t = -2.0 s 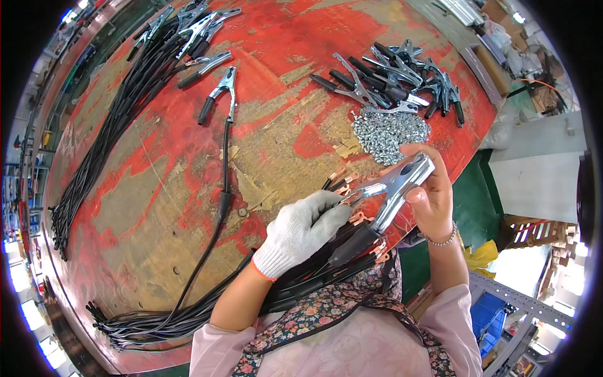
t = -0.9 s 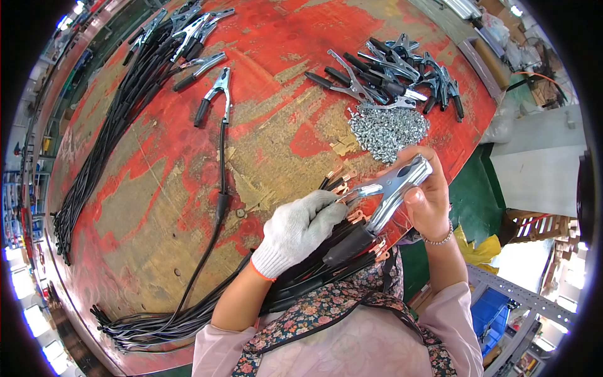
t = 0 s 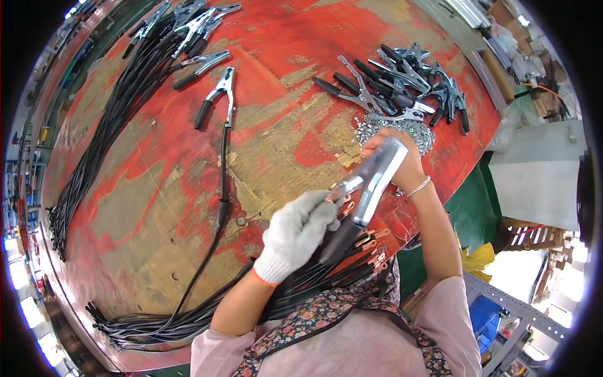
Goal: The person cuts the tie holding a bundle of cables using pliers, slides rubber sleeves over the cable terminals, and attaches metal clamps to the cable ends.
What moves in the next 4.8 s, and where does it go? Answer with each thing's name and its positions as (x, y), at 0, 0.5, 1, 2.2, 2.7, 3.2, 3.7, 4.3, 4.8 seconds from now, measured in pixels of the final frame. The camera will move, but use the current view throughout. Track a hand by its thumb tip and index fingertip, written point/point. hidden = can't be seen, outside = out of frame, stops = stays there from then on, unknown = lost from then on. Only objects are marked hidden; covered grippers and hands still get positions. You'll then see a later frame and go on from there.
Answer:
metal clamp with black grip: (369, 187) (387, 199) (390, 202) (346, 172) (357, 161) (353, 159) (348, 161) (351, 158) (304, 141)
left hand: (326, 206)/(329, 197) (336, 219)/(340, 206) (343, 219)/(345, 190) (322, 201)/(323, 181) (318, 205)/(320, 182) (319, 202)/(322, 180) (318, 200)/(318, 177) (317, 200)/(318, 177) (290, 180)/(292, 163)
right hand: (366, 154)/(371, 151) (355, 195)/(352, 187) (368, 206)/(359, 194) (395, 179)/(398, 171) (328, 193)/(330, 186) (325, 192)/(333, 182) (323, 193)/(329, 182) (337, 204)/(331, 191) (362, 142)/(362, 132)

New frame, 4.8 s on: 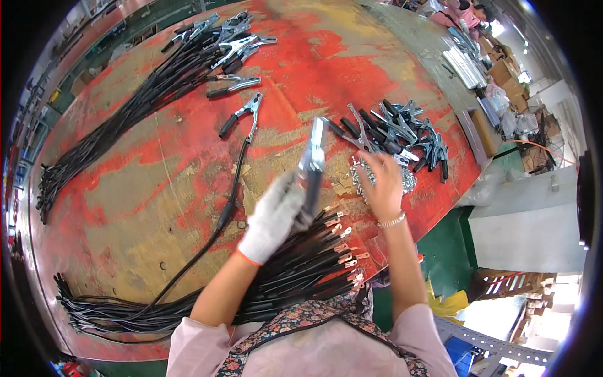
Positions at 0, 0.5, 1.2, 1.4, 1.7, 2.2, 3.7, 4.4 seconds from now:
metal clamp with black grip: (312, 165) (237, 125) stops
metal clamp with black grip: (358, 137) (354, 133) (419, 236) (406, 247) (401, 225) (376, 216) (350, 195) (356, 198)
black cable with copper terminal and sleeve: (236, 269) (217, 255) (227, 251) stops
black cable with copper terminal and sleeve: hidden (245, 270) (242, 263) (245, 260) (258, 277) (269, 278) stops
left hand: (301, 188)/(302, 179) (279, 200)/(268, 197) (310, 214)/(308, 215) (321, 195)/(322, 202) (325, 214)/(326, 217) (332, 229)/(327, 232) (323, 206)/(328, 203) (328, 209)/(330, 207)
right hand: (358, 172)/(359, 165) (357, 142)/(359, 134) (429, 261)/(428, 238) (425, 263)/(415, 233) (418, 221)/(412, 204) (388, 224)/(388, 190) (379, 172)/(380, 159) (348, 174)/(350, 171)

